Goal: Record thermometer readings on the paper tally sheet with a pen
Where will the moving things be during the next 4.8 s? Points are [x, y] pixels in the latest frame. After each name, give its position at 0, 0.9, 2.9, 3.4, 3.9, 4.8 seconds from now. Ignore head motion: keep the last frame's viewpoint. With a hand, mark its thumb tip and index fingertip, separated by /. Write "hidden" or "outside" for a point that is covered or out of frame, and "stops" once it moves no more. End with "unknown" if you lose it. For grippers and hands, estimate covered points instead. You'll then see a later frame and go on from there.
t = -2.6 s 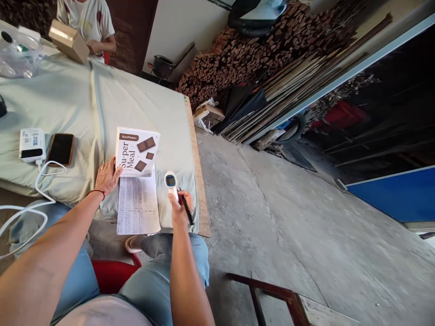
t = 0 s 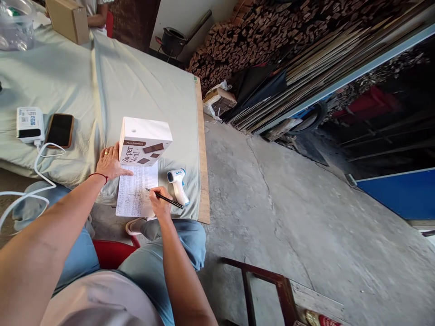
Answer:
black pen: [166, 198] [165, 198] [180, 196] [164, 159] [162, 156] [179, 206]
white and blue infrared thermometer: [177, 184] [177, 184] [173, 176] [149, 135] [148, 132] [173, 181]
white Super Meal box: [144, 144] [144, 144] [137, 134] [133, 131] [131, 127] [145, 143]
left hand: [133, 174]/[122, 143] [133, 173]/[120, 143] [121, 151]/[117, 142] [117, 149]/[113, 140] [124, 152]/[111, 138] [134, 177]/[121, 144]
right hand: [152, 191]/[151, 193] [152, 191]/[151, 194] [170, 182]/[178, 184] [149, 142]/[154, 148] [148, 138]/[153, 146] [173, 188]/[170, 183]

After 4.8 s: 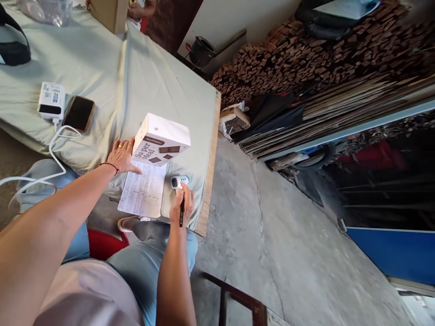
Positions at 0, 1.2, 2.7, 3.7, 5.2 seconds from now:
black pen: [182, 210] [169, 204] [170, 206] [167, 193] [166, 146]
white Super Meal box: [160, 142] [160, 142] [160, 142] [141, 126] [120, 110]
paper tally notebook: [143, 190] [143, 190] [143, 190] [143, 190] [144, 164]
left hand: [142, 173]/[136, 137] [142, 171]/[136, 135] [143, 171]/[136, 135] [136, 145]/[131, 137] [130, 133]/[124, 126]
right hand: [180, 191]/[177, 186] [157, 194]/[155, 194] [160, 194]/[158, 195] [162, 178]/[162, 176] [161, 142]/[166, 141]

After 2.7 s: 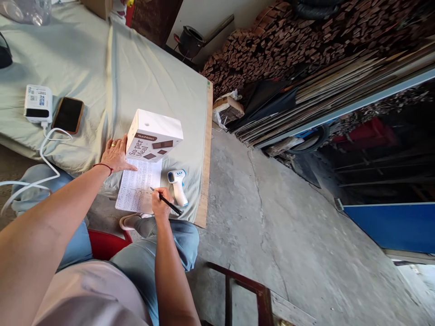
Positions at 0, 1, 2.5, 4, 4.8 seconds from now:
black pen: [167, 202] [163, 190] [159, 142] [173, 185] [165, 160]
white and blue infrared thermometer: [177, 185] [177, 185] [177, 185] [177, 185] [163, 135]
white Super Meal box: [154, 137] [131, 124] [108, 108] [147, 123] [145, 123]
paper tally notebook: [139, 186] [139, 186] [138, 163] [140, 172] [140, 172]
left hand: [137, 169]/[128, 134] [128, 144]/[123, 136] [120, 132]/[114, 126] [134, 141]/[128, 130] [127, 134]/[124, 127]
right hand: [156, 191]/[154, 193] [156, 176]/[157, 173] [154, 139]/[158, 137] [173, 181]/[177, 179] [159, 141]/[163, 149]

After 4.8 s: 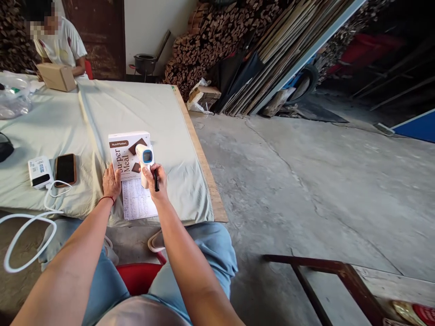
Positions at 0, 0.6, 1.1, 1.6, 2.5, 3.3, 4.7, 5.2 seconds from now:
black pen: [156, 180] [158, 174] [175, 191] [189, 205] [172, 196] stops
white and blue infrared thermometer: [145, 161] [143, 158] [165, 173] [182, 191] stops
white Super Meal box: [129, 155] [128, 154] [136, 160] [140, 161] stops
left hand: [119, 169]/[116, 163] [126, 172]/[117, 164] [131, 178]/[118, 163] [138, 188]/[117, 163] [141, 191]/[119, 165] [141, 191]/[120, 164] [141, 192]/[119, 165] [136, 186]/[120, 166]
right hand: [143, 167]/[151, 170] [144, 161]/[152, 168] [162, 181]/[173, 182] [174, 189]/[166, 183] [157, 196]/[157, 197] stops

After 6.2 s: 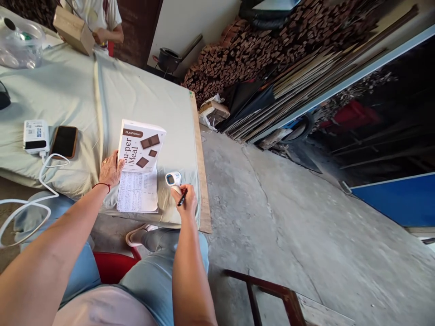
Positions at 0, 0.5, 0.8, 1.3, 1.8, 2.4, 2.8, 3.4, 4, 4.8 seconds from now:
black pen: [182, 197] [168, 175] [170, 174] [181, 199] [179, 204] [167, 194] stops
white and blue infrared thermometer: [175, 183] [154, 154] [154, 152] [170, 177] [180, 193] stops
left hand: [124, 158]/[120, 151] [122, 159]/[119, 151] [126, 161]/[117, 151] [128, 164]/[120, 152] [135, 177]/[123, 153] stops
right hand: [172, 186]/[179, 188] [153, 159]/[161, 164] [155, 156]/[161, 162] [167, 185]/[176, 187] [166, 190]/[162, 185] [152, 191]/[150, 192] stops

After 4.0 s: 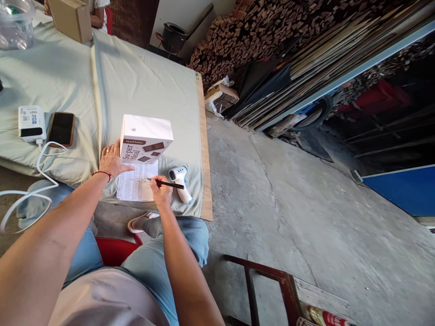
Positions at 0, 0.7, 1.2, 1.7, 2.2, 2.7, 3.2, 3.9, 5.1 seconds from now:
black pen: [167, 183] [168, 183] [173, 200] [191, 188] [171, 160] [163, 159] [167, 172] [171, 187] [164, 186]
white and blue infrared thermometer: [179, 181] [179, 181] [179, 181] [176, 166] [155, 139] [152, 138] [164, 157] [177, 178] [177, 178]
white Super Meal box: [145, 140] [145, 140] [146, 140] [140, 132] [138, 132] [137, 132] [140, 133] [146, 141] [146, 141]
left hand: [134, 168]/[122, 141] [134, 167]/[121, 142] [131, 158]/[121, 138] [123, 147]/[117, 139] [122, 147]/[117, 139] [123, 148]/[116, 139] [124, 149]/[117, 140] [135, 169]/[122, 142] [135, 169]/[122, 141]
right hand: [153, 180]/[152, 181] [155, 180]/[153, 180] [171, 182]/[168, 179] [173, 172]/[178, 172] [152, 145]/[160, 147] [146, 144]/[158, 146] unknown

